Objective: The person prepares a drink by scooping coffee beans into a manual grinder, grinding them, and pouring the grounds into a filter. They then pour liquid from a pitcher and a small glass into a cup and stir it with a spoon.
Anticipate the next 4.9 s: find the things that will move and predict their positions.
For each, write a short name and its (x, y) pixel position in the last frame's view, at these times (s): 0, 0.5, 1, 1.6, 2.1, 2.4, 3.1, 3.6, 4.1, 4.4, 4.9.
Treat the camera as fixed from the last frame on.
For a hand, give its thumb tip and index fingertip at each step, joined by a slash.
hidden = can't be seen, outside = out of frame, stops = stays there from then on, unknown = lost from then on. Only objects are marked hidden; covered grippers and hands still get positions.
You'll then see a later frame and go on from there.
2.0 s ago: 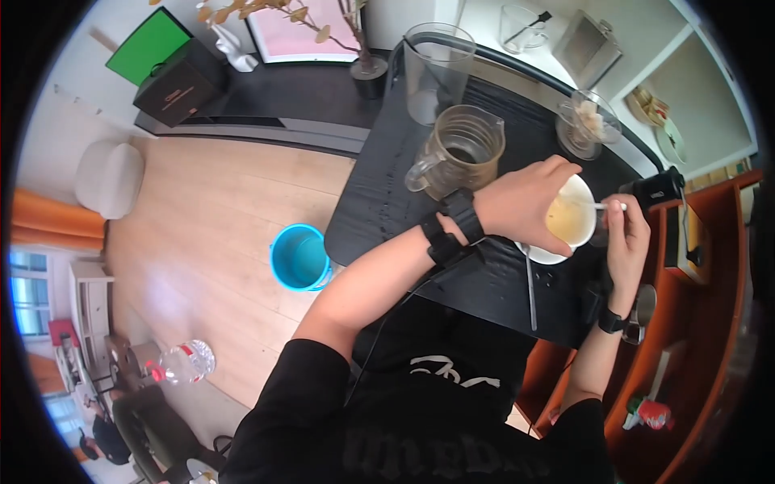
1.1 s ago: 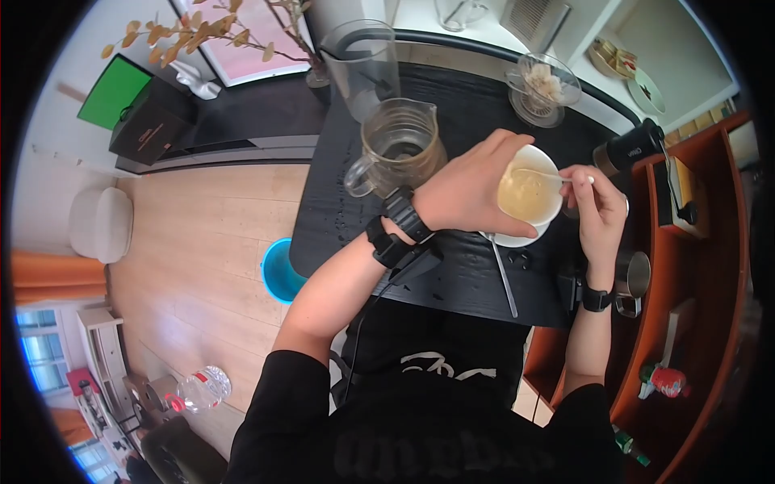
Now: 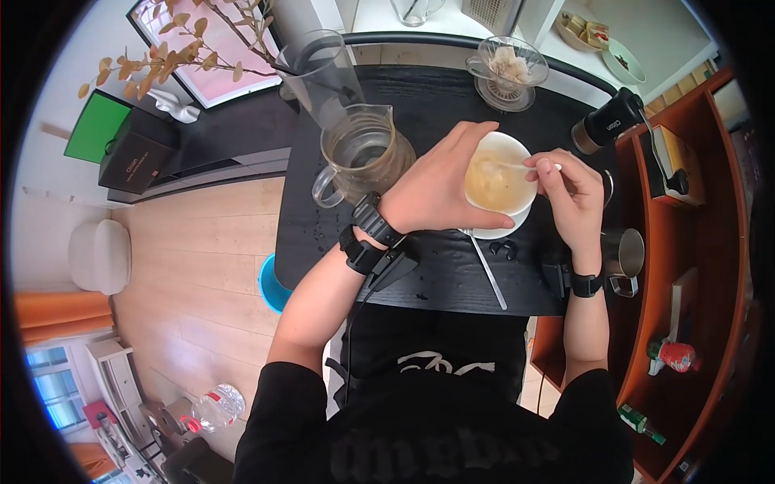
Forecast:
right hand: (543, 160)/(532, 165) (554, 153)/(535, 158) (566, 144)/(541, 152) (557, 151)/(537, 162) (545, 156)/(532, 164) stops

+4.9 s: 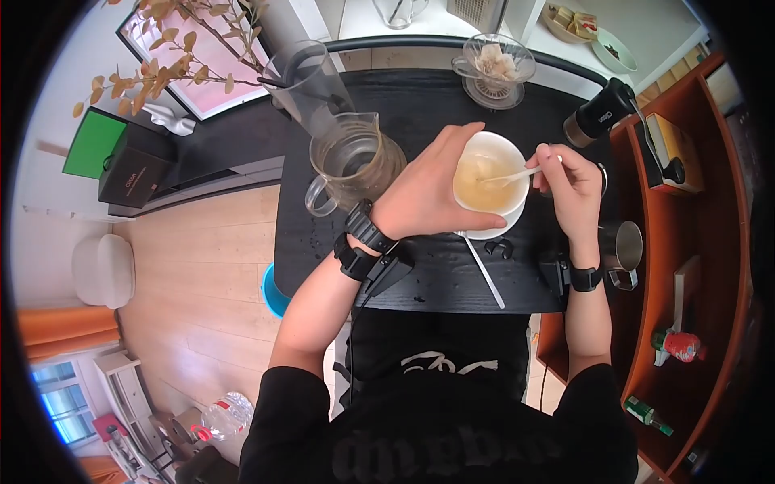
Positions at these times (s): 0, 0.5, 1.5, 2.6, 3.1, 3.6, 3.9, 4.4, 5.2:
white ceramic spoon: (518, 174) (506, 162) (511, 166) (514, 178) (508, 165) (514, 180) (517, 179) (503, 166) (518, 173)

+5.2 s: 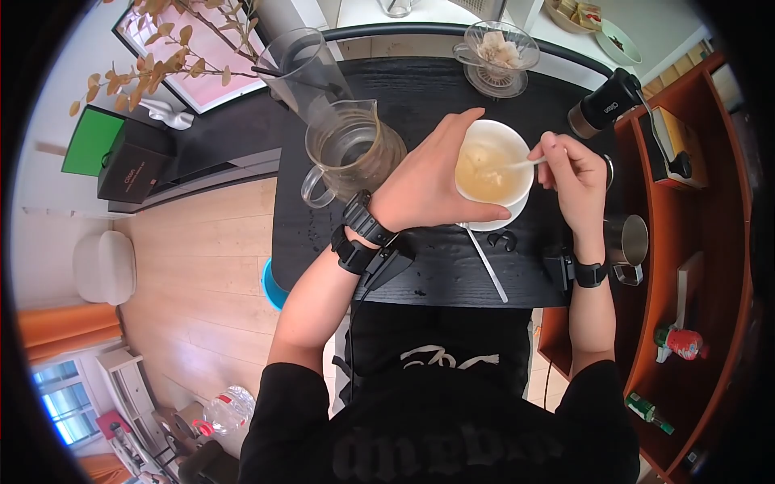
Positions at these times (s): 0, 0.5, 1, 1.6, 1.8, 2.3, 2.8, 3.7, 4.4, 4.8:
white ceramic spoon: (523, 163) (508, 161) (518, 156) (507, 153) (513, 157) (518, 150) (541, 204) (541, 245) (529, 238) (541, 232)
right hand: (543, 142)/(528, 154) (541, 141)/(523, 155) (545, 138)/(527, 152) (540, 145)/(524, 151) (538, 147)/(524, 148) (550, 135)/(535, 145) (573, 223)/(564, 209) (549, 272)/(554, 263) (545, 265)/(551, 263) (550, 265)/(551, 259)

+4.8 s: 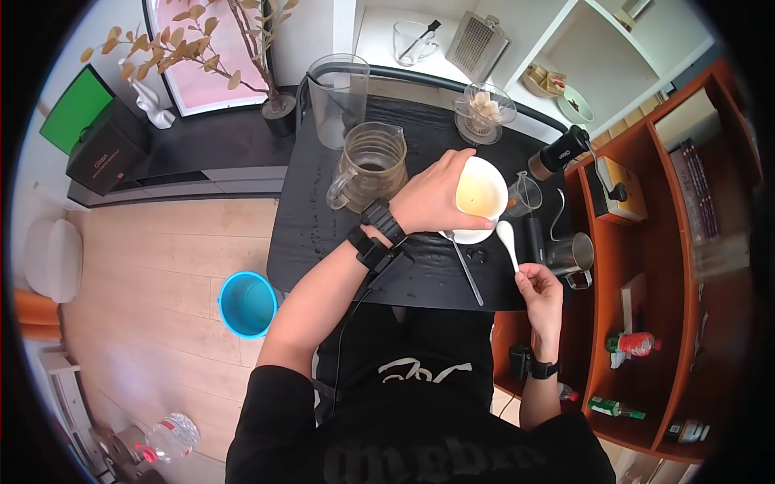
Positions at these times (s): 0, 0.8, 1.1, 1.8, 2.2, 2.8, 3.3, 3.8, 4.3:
white ceramic spoon: (510, 246) (496, 246) stops
left hand: (486, 228)/(471, 152) (485, 227)/(470, 152) (486, 227)/(469, 151) (486, 226)/(475, 149) (485, 224)/(482, 151) (472, 217)/(480, 151) (464, 221)/(481, 153) (463, 217)/(483, 153) (471, 215)/(485, 150)
right hand: (517, 273)/(517, 269) (510, 250)/(510, 243) (538, 219)/(544, 204) (508, 177)/(515, 153) (487, 166)/(480, 145) (476, 219)/(482, 147) (469, 223)/(481, 142) (470, 222)/(481, 143) (474, 213)/(493, 141)

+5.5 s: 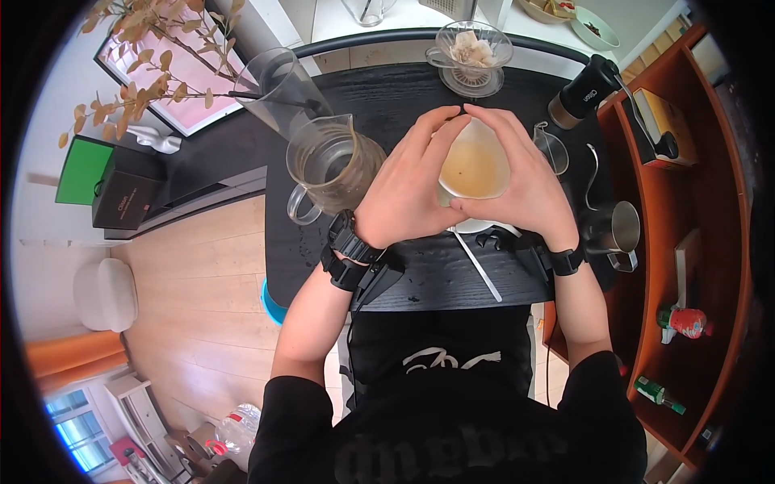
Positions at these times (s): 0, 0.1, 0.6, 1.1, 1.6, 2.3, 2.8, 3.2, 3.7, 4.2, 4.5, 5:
black manual coffee grinder: (585, 92) (585, 92) (585, 92) (585, 92) (585, 92) (579, 91) (672, 165) (518, 408) (443, 414) (482, 463) (419, 439) (473, 402)
left hand: (460, 201)/(469, 117) (460, 201)/(470, 117) (479, 210)/(464, 118) (477, 203)/(461, 117) (483, 212)/(468, 115) (487, 214)/(484, 132) (493, 242)/(489, 151) (487, 417)/(534, 375) (438, 434)/(440, 390) outside/(443, 476) (409, 444)/(381, 429) (430, 430)/(439, 398)
right hand: (461, 200)/(471, 106) (459, 203)/(469, 108) (482, 144)/(484, 100) (465, 162)/(472, 110) (555, 180)/(560, 113) (573, 69)/(594, 55) (663, 206)/(706, 148) (531, 469)/(562, 477) outside/(536, 472) (573, 371)/(566, 359) outside outside/(514, 475)

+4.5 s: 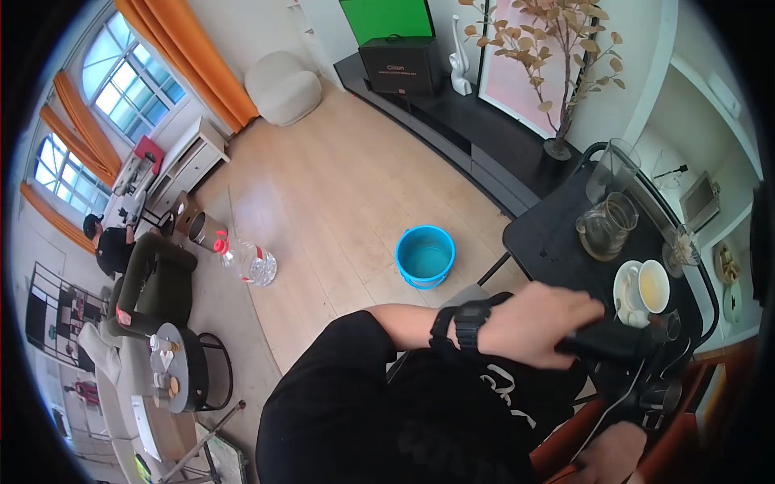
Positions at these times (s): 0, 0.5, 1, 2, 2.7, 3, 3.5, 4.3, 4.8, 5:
black manual coffee grinder: (605, 342) (578, 388) (552, 410) hidden (559, 351) (555, 390) (562, 377) (549, 299) (560, 325) (552, 403)
left hand: (562, 363)/(592, 323) (539, 385)/(582, 359) (518, 402)/(562, 381) (544, 386)/(578, 366) (546, 362)/(572, 327) (526, 389)/(558, 367) (531, 379)/(564, 358) (538, 334)/(557, 301) (542, 356)/(563, 324) (533, 395)/(570, 365)
right hand: (596, 456)/(600, 438) (567, 451)/(578, 448) (630, 360)/(639, 366) (612, 381)/(629, 382) (632, 336)/(636, 347) (575, 398)/(593, 405) (562, 415)/(576, 422) (572, 385)/(581, 390) (571, 400)/(587, 394) (638, 330)/(643, 337)

